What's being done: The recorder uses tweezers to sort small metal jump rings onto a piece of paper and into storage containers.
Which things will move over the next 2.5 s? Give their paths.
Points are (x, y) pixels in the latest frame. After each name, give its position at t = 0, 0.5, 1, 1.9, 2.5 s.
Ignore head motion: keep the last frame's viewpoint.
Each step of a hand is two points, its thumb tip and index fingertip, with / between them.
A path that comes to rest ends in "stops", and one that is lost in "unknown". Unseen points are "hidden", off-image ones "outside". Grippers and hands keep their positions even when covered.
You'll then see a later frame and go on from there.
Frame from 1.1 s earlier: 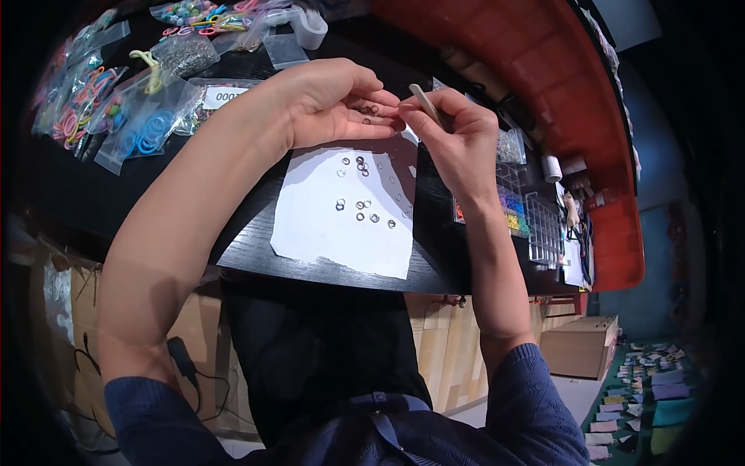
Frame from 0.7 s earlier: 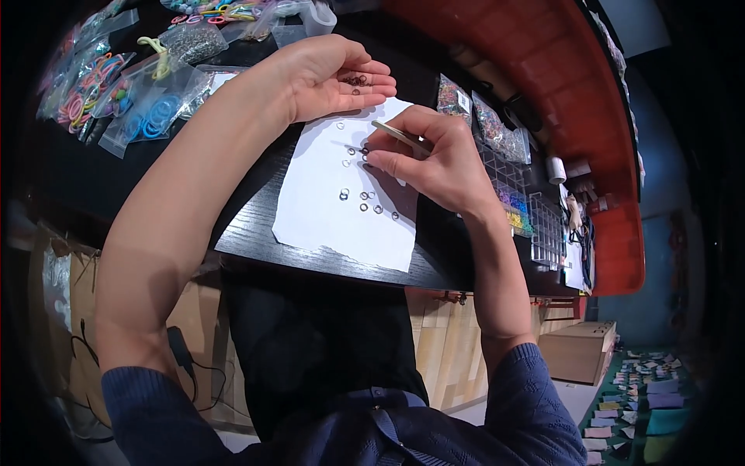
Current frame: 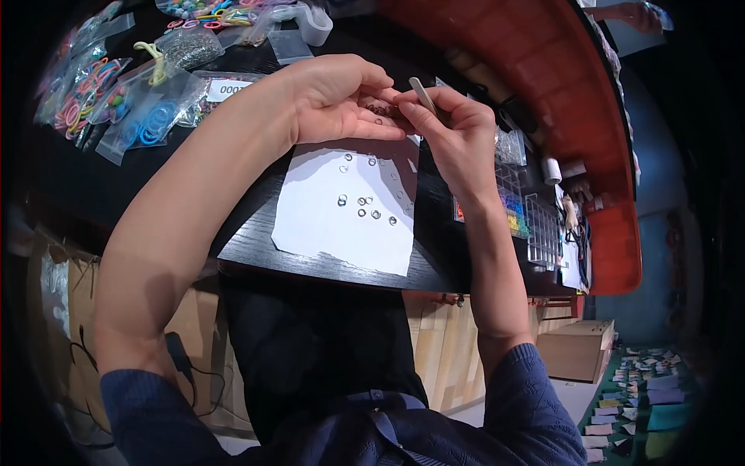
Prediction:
metal tweezers: (425, 100) (421, 129) (394, 147) (351, 144) (382, 112)
bunch of small metal jump rings: (380, 112) (363, 96) (357, 95) (361, 91) hidden
left hand: (387, 77)/(400, 98) (371, 69)/(382, 86) (369, 67)/(377, 83) (373, 66)/(380, 81) (368, 85)/(383, 102)
right hand: (407, 103)/(402, 99) (401, 142)/(400, 135) (378, 165)/(385, 156) (348, 158)/(343, 143) (379, 129)/(384, 110)

